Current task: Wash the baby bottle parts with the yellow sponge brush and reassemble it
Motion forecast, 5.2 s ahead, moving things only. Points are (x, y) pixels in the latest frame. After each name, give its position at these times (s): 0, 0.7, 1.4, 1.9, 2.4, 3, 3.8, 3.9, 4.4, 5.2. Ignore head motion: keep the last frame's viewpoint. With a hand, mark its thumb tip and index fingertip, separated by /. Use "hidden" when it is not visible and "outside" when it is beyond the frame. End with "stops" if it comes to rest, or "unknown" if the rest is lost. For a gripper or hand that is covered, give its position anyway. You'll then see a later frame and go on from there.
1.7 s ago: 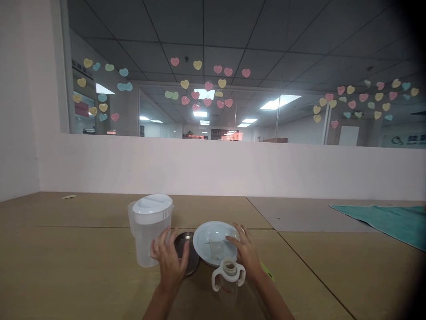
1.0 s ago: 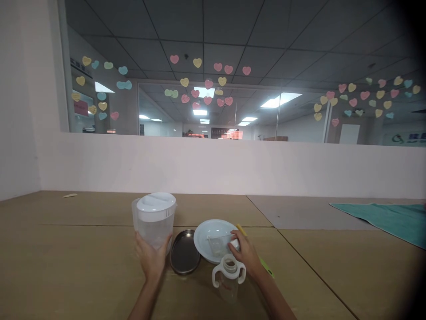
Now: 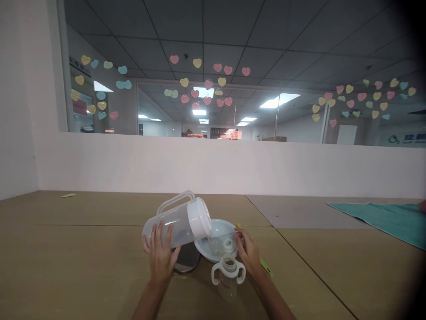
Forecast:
translucent pitcher with white lid: (178, 224) (188, 227) (167, 217) (153, 225) stops
yellow sponge brush with green handle: (260, 260) (260, 260) (260, 260) (260, 260) (260, 260) (249, 238) (253, 241) (253, 235) (232, 236) (229, 242)
clear baby bottle with white handles: (228, 276) (219, 275) (224, 275) (223, 275) (228, 276) stops
bottle straw with white weighted end: hidden hidden hidden hidden hidden (211, 245) (196, 230) (196, 229) (206, 239) (202, 237)
left hand: (177, 239)/(172, 225) (183, 243)/(169, 228) (176, 235)/(146, 225) (167, 233)/(136, 231) (196, 242)/(195, 231) (212, 244)/(215, 251) (200, 233)/(203, 231) (199, 233)/(203, 232) (207, 239)/(210, 238) (201, 235)/(205, 235)
right hand: (237, 238)/(235, 231) (229, 267)/(225, 260) (236, 262)/(234, 266) (234, 263)/(230, 264) (244, 248)/(240, 251) (253, 238)/(250, 243) (260, 249)/(255, 249) (259, 245)/(256, 241) (242, 247)/(237, 239) (241, 249)/(236, 244)

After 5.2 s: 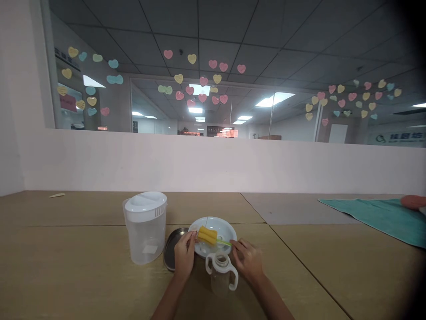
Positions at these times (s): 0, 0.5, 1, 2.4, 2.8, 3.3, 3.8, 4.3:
yellow sponge brush with green handle: (220, 241) (223, 245) (229, 237) (231, 232) (227, 233) (228, 231) (229, 230) (224, 235)
bottle straw with white weighted end: (196, 236) (192, 230) (179, 229) (173, 247) stops
clear dome bottle cap: (208, 244) (208, 244) (208, 244) (208, 244) (209, 243) (209, 241) (209, 240) (201, 232)
left hand: (195, 234)/(198, 233) (193, 232)/(195, 230) (178, 230)/(179, 230) (205, 247)/(206, 236) (203, 243)/(201, 232) (207, 245)/(208, 237) (209, 241)/(209, 238) (200, 230)/(204, 230)
right hand: (235, 247)/(229, 242) (238, 244)/(235, 244) (243, 237)/(241, 241) (241, 237)/(241, 243) (238, 238)/(238, 242) (239, 238)/(239, 244) (241, 238)/(240, 243) (235, 241)/(233, 246)

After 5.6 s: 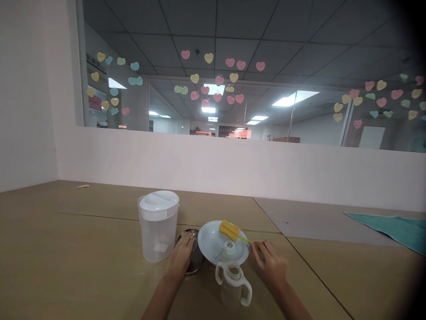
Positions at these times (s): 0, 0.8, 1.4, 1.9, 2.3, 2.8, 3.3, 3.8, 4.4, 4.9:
yellow sponge brush with green handle: (240, 236) (240, 237) (239, 239) (240, 235) (243, 234) (242, 245) (242, 244) (248, 247) (245, 243) (244, 241)
clear silicone bottle nipple: hidden hidden hidden hidden (223, 245) (217, 244) (209, 239) hidden hidden hidden
left hand: (187, 249)/(197, 238) (187, 248)/(192, 233) (185, 250)/(197, 242) (191, 246)/(197, 242) (224, 244)/(226, 241) (214, 241)/(215, 237) (202, 237)/(203, 233) (189, 245)/(192, 244) (199, 243)/(204, 237) (205, 244)/(209, 242)
right hand: (255, 245)/(256, 245) (252, 244)/(253, 245) (252, 243)/(253, 246) (253, 241)/(254, 244) (256, 240)/(257, 244) (258, 241)/(258, 249) (260, 241)/(260, 249) (260, 239)/(267, 250) (256, 239)/(261, 250) (256, 239)/(260, 249)

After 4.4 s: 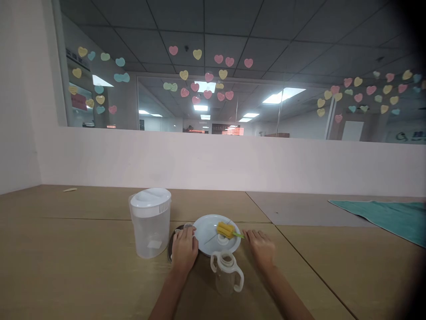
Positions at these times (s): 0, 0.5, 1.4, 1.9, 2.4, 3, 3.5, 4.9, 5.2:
yellow sponge brush with green handle: (236, 235) (235, 232) (237, 234) (227, 243) (227, 245) (228, 243) (229, 242) (229, 238) (231, 236)
white screw collar ring: (223, 239) (223, 239) (223, 239) (214, 243) (204, 246) (205, 243) (206, 244) (205, 230) (191, 233)
left hand: (193, 237)/(197, 231) (198, 238)/(202, 236) (199, 239)/(204, 240) (205, 240)/(208, 244) (209, 243)/(208, 245) (211, 247)/(209, 234) (210, 247)/(210, 230) (205, 236)/(201, 224) (192, 234)/(193, 225)
right hand: (247, 230)/(251, 240) (246, 230)/(250, 239) (247, 229)/(248, 237) (239, 232)/(243, 243) (242, 234)/(246, 246) (243, 235)/(247, 248) (243, 233)/(248, 247) (246, 229)/(249, 241) (248, 229)/(250, 239)

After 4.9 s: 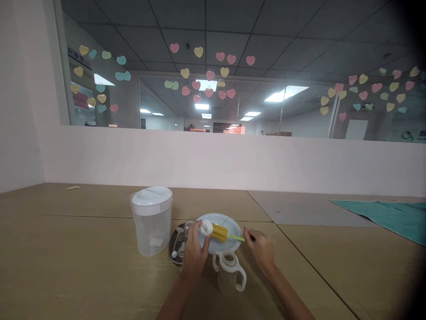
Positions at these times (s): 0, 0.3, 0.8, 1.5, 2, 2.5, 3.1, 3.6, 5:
yellow sponge brush with green handle: (230, 236) (232, 235) (232, 235) (232, 236) (232, 236) (232, 236) (232, 237) (231, 237) (253, 213)
clear baby bottle with white handles: (228, 274) (228, 274) (228, 274) (228, 274) (228, 274) (228, 274) (228, 274) (228, 274) (245, 279)
white screw collar ring: (206, 228) (191, 232) hidden hidden hidden hidden hidden hidden (186, 248)
left hand: (206, 234)/(201, 222) (193, 232)/(194, 223) (186, 241)/(188, 230) (188, 239)/(187, 241) (187, 244)/(186, 238) (187, 240)/(187, 237) (187, 247)/(187, 238) (185, 242)/(189, 236) (254, 310)/(237, 246)
right hand: (247, 228)/(250, 239) (249, 228)/(251, 237) (250, 227)/(252, 237) (251, 226)/(252, 237) (251, 227)/(253, 237) (252, 227)/(253, 236) (251, 227)/(253, 237) (251, 226)/(253, 237) (264, 226)/(254, 229)

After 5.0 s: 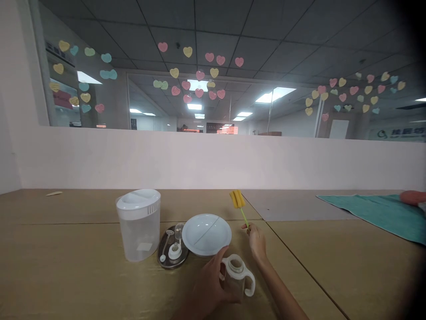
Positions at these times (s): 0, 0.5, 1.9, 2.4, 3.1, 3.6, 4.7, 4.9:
yellow sponge brush with green handle: (242, 212) (240, 212) (219, 239) (215, 241) (215, 244) (218, 240) (218, 244) (222, 244)
clear baby bottle with white handles: (234, 279) (237, 285) (189, 238) (197, 239) (205, 246) (210, 241) (209, 249) (208, 247)
left hand: (242, 310)/(227, 246) (243, 315)/(233, 268) (184, 239)/(191, 226) (185, 246)/(197, 229) (202, 251)/(208, 234) (212, 253)/(218, 240) (217, 258)/(217, 237) (215, 255)/(211, 232)
right hand: (253, 225)/(244, 229) (249, 225)/(242, 229) (236, 240)/(238, 248) (233, 242)/(234, 248) (234, 237)/(230, 235) (237, 233)/(233, 231) (237, 235)/(233, 231) (241, 234)/(236, 229)

